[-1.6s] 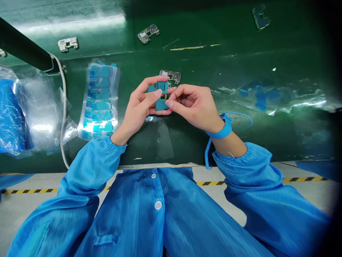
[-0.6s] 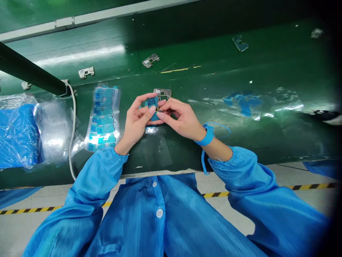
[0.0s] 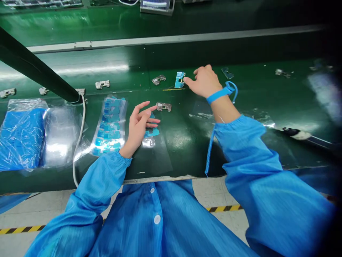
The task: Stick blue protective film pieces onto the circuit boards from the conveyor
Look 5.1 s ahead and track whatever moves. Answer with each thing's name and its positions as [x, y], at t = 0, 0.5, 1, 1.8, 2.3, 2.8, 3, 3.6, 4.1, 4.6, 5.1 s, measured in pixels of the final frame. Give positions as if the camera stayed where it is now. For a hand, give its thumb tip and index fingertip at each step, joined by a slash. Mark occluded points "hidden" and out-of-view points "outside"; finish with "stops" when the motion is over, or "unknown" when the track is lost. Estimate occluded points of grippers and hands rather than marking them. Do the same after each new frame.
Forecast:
circuit board with blue film: [180, 80] [199, 85] stops
small circuit board: [159, 80] [157, 71] [134, 109] [140, 113] [156, 109] [154, 112] [156, 113] [162, 119] [159, 124] stops
blue film piece: hidden [150, 132] [150, 132] [151, 131] [163, 113] [161, 117] [165, 112] [161, 119] [160, 121] stops
left hand: [151, 110]/[149, 104] [145, 108]/[147, 105] [140, 104]/[144, 96] [148, 112]/[143, 110] [165, 116]/[157, 116] [164, 117]/[157, 116] [155, 110]/[154, 105] [160, 114]/[161, 108] [157, 110]/[163, 111] stops
right hand: [179, 77]/[186, 80] [155, 81]/[157, 76] [146, 121]/[148, 112] [159, 140]/[159, 143] [159, 123]/[165, 120] [166, 120]/[168, 124] [167, 116]/[171, 119] [162, 124]/[166, 126] stops

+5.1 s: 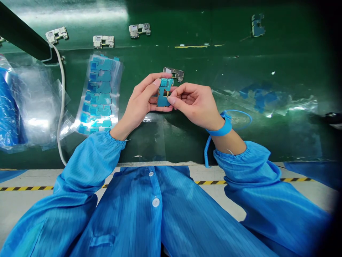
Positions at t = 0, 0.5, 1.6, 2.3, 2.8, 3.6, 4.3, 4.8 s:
small circuit board: [165, 93] [165, 93] [164, 93] [165, 94] [163, 85] [162, 88] outside outside
small circuit board: [104, 41] [104, 41] [104, 41] [104, 41] [104, 41] [104, 41] [142, 36] [149, 1]
blue film piece: [165, 93] [165, 93] [164, 93] [165, 94] [163, 85] [162, 88] outside outside
left hand: [165, 76]/[170, 77] [164, 76]/[169, 76] [158, 74]/[172, 77] [170, 87]/[171, 77] [173, 92]/[165, 66] [170, 81]/[159, 71] [156, 76]/[152, 69] [151, 67]/[134, 43]
right hand: [166, 101]/[172, 103] [164, 101]/[173, 103] [165, 102]/[173, 103] [164, 103]/[172, 103] [183, 85]/[180, 92] [165, 92]/[170, 97] [144, 45]/[153, 33] [143, 12]/[145, 18]

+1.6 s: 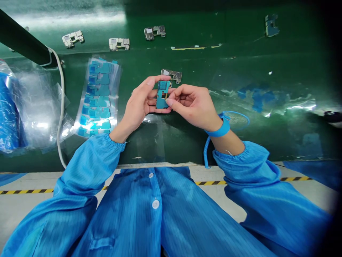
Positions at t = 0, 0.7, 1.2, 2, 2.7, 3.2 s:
small circuit board: [162, 95] [163, 95] [160, 87] [159, 90] outside outside
small circuit board: [119, 44] [119, 44] [119, 44] [119, 44] [141, 37] outside
blue film piece: [162, 95] [163, 95] [160, 87] [159, 90] outside outside
left hand: [156, 76]/[169, 79] [167, 89]/[168, 79] [171, 95]/[162, 69] [167, 84]/[157, 74] [153, 78]/[150, 72] [148, 70]/[132, 47]
right hand: [163, 104]/[171, 104] [162, 105]/[170, 104] [179, 87]/[177, 94] [163, 94]/[167, 99] [142, 48]/[150, 37] [139, 18]/[141, 23]

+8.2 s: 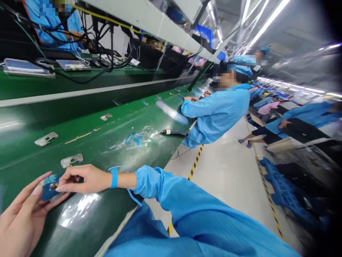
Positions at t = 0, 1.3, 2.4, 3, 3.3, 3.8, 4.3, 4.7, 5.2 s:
small circuit board: [49, 188] [61, 187] [62, 187] stops
blue film piece: [50, 188] [61, 186] stops
left hand: [44, 184]/[48, 174] [45, 180]/[66, 171] [45, 181]/[66, 171] [46, 180]/[67, 170] [43, 181]/[68, 169] stops
right hand: [54, 202]/[63, 186] [65, 192]/[74, 190] [66, 194]/[76, 189] [67, 193]/[76, 189] [68, 193]/[77, 189] [68, 195]/[77, 189] [64, 198]/[75, 189] stops

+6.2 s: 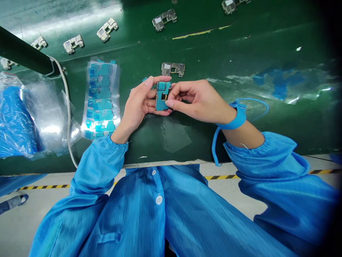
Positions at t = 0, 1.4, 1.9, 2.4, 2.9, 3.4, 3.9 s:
small circuit board: [162, 96] [163, 97] [163, 97] [163, 96] [162, 85] [160, 92] [168, 18]
blue film piece: [162, 96] [163, 97] [163, 97] [163, 96] [162, 85] [160, 92] [168, 18]
left hand: [155, 75]/[170, 80] [154, 78]/[171, 81] [157, 81]/[170, 81] [167, 94]/[171, 79] [172, 98]/[162, 68] [166, 87]/[162, 75] [151, 74]/[144, 62]
right hand: [162, 108]/[171, 107] [163, 109]/[171, 107] [165, 107]/[171, 108] [164, 107]/[171, 106] [170, 90]/[177, 92] [161, 105]/[168, 104] [167, 35]/[174, 43]

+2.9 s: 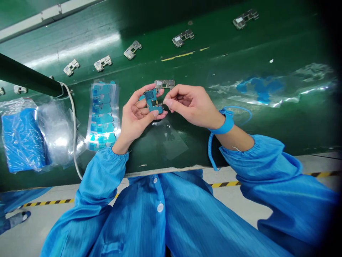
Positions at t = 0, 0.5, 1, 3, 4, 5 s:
small circuit board: [153, 102] [152, 107] [155, 48] [204, 22] stops
small circuit board: [133, 49] [133, 49] [133, 49] [115, 92] hidden [137, 100]
blue film piece: [153, 102] [152, 107] [155, 48] [204, 22] stops
left hand: [162, 112]/[154, 87] [157, 103]/[154, 92] [144, 93]/[138, 83] [135, 91]/[121, 81] unknown
right hand: [161, 105]/[168, 106] [155, 117]/[162, 116] [156, 60]/[163, 66] [148, 89]/[147, 89] [169, 87]/[162, 84] [161, 102]/[162, 104]

